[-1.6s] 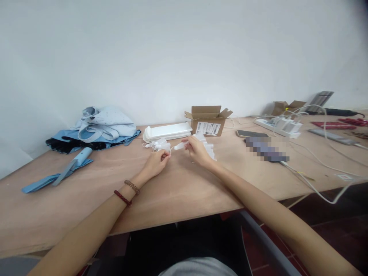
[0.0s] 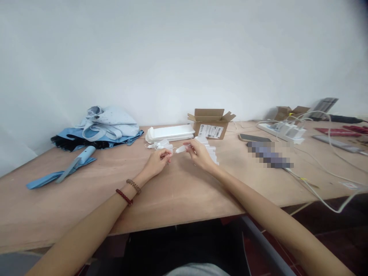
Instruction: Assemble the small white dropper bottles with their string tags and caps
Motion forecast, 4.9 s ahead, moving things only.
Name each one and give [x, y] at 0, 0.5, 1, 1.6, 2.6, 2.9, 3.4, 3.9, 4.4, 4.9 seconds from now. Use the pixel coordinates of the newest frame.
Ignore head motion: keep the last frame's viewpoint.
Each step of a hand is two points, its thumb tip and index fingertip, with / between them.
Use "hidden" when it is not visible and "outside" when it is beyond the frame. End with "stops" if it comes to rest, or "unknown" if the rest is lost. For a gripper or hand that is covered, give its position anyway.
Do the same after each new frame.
right hand: [188, 148]/[183, 146] [188, 148]/[183, 147] [188, 149]/[182, 149] [182, 154]/[179, 153] [185, 156]/[180, 155] [184, 155]/[180, 153] [182, 154]/[178, 151] [182, 153]/[179, 150] [182, 154]/[177, 152] [181, 151]/[180, 149]

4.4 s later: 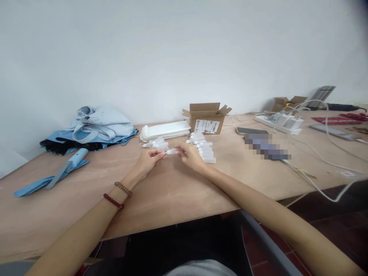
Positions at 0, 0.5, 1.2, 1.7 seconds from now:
small white dropper bottle with tethered cap: [171, 152] [170, 149] [161, 156] [161, 156]
left hand: [167, 154]/[165, 157] [164, 149]/[163, 153] [152, 150]/[150, 154] [161, 158]/[159, 152]
right hand: [178, 152]/[173, 150] [177, 149]/[176, 147] [206, 140]/[201, 140] [204, 145]/[202, 145]

